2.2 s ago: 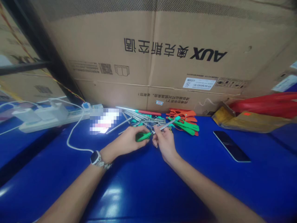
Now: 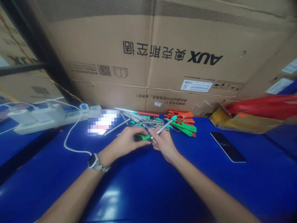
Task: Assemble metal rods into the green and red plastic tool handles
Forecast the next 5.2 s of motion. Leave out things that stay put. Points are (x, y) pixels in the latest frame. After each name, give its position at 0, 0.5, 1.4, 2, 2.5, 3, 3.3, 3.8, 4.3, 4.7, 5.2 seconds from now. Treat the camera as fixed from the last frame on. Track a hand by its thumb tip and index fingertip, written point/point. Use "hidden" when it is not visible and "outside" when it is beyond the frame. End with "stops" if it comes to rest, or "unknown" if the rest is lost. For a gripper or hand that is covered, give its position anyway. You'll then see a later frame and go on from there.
right hand: (149, 128)/(156, 136) (151, 126)/(156, 140) (151, 126)/(154, 141) (154, 122)/(156, 141) (153, 125)/(156, 145) (153, 124)/(156, 140) (153, 124)/(158, 140) (149, 130)/(151, 141) (151, 132)/(152, 139) (151, 130)/(153, 139) (150, 129)/(153, 139)

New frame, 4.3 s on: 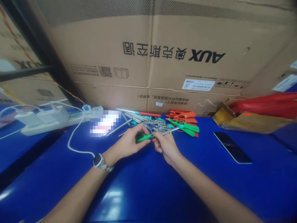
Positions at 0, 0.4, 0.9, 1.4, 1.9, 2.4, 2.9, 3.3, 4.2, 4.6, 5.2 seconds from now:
green plastic tool handle: (144, 138) (144, 138) (145, 138) (146, 139) (146, 139) (146, 138) (147, 139) (148, 140) (142, 156) (169, 154) (170, 167)
metal rod with teal collar: (170, 131) (170, 129) (170, 129) (169, 129) (170, 130) (169, 129) (166, 125) (167, 124) (151, 111) (146, 118) (138, 128)
left hand: (149, 139)/(148, 135) (151, 139)/(146, 136) (150, 141)/(150, 135) (147, 143)/(151, 139) (148, 143)/(151, 139) (148, 142)/(152, 139) (150, 141)/(152, 140) (152, 142)/(154, 139) (150, 130)/(147, 122) (140, 136)/(151, 130) (125, 113)/(132, 116)
right hand: (152, 131)/(154, 139) (152, 130)/(154, 139) (151, 129)/(155, 139) (152, 129)/(155, 139) (153, 133)/(156, 139) (152, 131)/(156, 138) (151, 128)/(154, 142) (153, 127)/(153, 138) (146, 115)/(143, 120) (140, 132)/(148, 140) (144, 136)/(151, 146)

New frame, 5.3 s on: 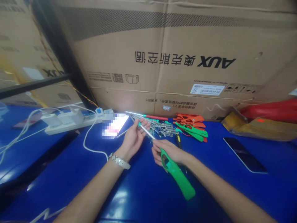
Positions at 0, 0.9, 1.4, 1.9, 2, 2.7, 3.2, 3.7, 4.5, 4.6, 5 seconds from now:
green plastic tool handle: (177, 174) (168, 175) (169, 170) (169, 163) (169, 163) (163, 154) (158, 147) (157, 145) (162, 151) (162, 151) (158, 148)
metal rod with teal collar: (147, 131) (150, 124) (148, 127) (144, 125) (142, 126) (130, 133) (131, 135) (130, 135) (151, 139) (152, 139) (152, 141)
left hand: (138, 118)/(143, 121) (157, 125)/(159, 131) (156, 126)/(158, 134) (153, 127)/(155, 133) (152, 128)/(151, 135) (151, 153)/(155, 140) (155, 153)/(156, 144) (156, 152)/(155, 143) (153, 143)/(155, 139) (154, 142)/(155, 140) (153, 142)/(152, 143)
right hand: (152, 141)/(159, 151) (151, 135)/(154, 149) (146, 149)/(154, 150) (151, 150)/(152, 142) (154, 151)/(151, 141) (154, 154)/(149, 140) (163, 148)/(159, 146) (164, 147)/(156, 144) (160, 138)/(157, 134) (162, 139)/(161, 134) (164, 150)/(162, 149)

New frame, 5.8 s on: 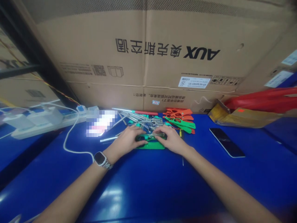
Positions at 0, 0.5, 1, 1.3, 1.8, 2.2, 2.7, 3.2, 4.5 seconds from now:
green plastic tool handle: (151, 138) (150, 137) (149, 137) (150, 137) (149, 137) (148, 138) (142, 136) (137, 135) (142, 136)
metal rod with teal collar: (111, 139) (111, 139) (109, 139) (109, 140) (108, 140) (108, 140) (126, 136) (128, 134) (129, 135)
green plastic handle half shell: (151, 146) (151, 146) (151, 146) (151, 146) (151, 146) (151, 146) (151, 146) (151, 146) (139, 145)
left hand: (148, 142)/(147, 136) (146, 142)/(143, 136) (146, 142)/(140, 138) (145, 142)/(140, 137) (144, 142)/(139, 137) (144, 143)/(138, 139) (124, 138)/(131, 133) (127, 135)/(133, 133) (127, 138)/(131, 135)
right hand: (156, 136)/(154, 135) (156, 136)/(154, 136) (156, 134)/(152, 135) (157, 136)/(151, 136) (155, 137)/(150, 135) (152, 143)/(150, 136) (152, 140)/(149, 133) (135, 138)/(135, 135) (148, 147)/(145, 148)

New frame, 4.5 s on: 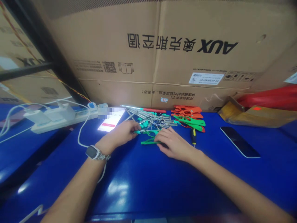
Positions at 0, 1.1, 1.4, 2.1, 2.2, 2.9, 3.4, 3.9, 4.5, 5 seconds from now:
green plastic handle half shell: (150, 142) (156, 136) (157, 134) (156, 134) (156, 134) (156, 135) (157, 135) (155, 134) (149, 135) (149, 135)
left hand: (136, 134)/(141, 131) (141, 137)/(141, 138) (141, 136)/(142, 134) (142, 138)/(144, 136) (142, 138)/(144, 136) (144, 136)/(146, 134) (146, 135)/(147, 134) (140, 136)/(143, 134) (140, 137)/(143, 134) (144, 138)/(147, 133)
right hand: (158, 144)/(155, 144) (158, 133)/(154, 132) (159, 132)/(155, 131) (157, 131)/(153, 130) (158, 131)/(153, 130) (157, 133)/(152, 131) (158, 133)/(152, 132) (158, 131)/(152, 130) (155, 135)/(148, 132) (151, 140)/(148, 132)

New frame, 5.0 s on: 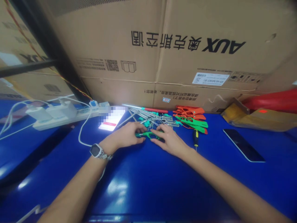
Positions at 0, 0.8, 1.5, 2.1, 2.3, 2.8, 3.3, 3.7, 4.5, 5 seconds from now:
green plastic tool handle: (148, 135) (159, 136) (160, 137) (161, 136) (161, 137) (159, 137) stops
metal rod with teal collar: (139, 135) (120, 137) (114, 138) (113, 138) (113, 139) (113, 139) (117, 139) (119, 134) (117, 136) (117, 135)
left hand: (145, 138)/(148, 133) (157, 143)/(154, 133) (150, 136)/(153, 135) (148, 134)/(149, 134) (149, 134)/(149, 135) (152, 139)/(153, 136) (155, 144)/(152, 135) (153, 140)/(152, 134) (154, 139)/(153, 136) (153, 139)/(153, 137)
right hand: (152, 141)/(149, 132) (161, 140)/(157, 134) (160, 141)/(156, 134) (161, 139)/(156, 134) (161, 140)/(156, 133) (161, 140)/(156, 134) (161, 142)/(158, 136) (162, 140)/(160, 135) (163, 139)/(161, 136) (162, 140)/(162, 137)

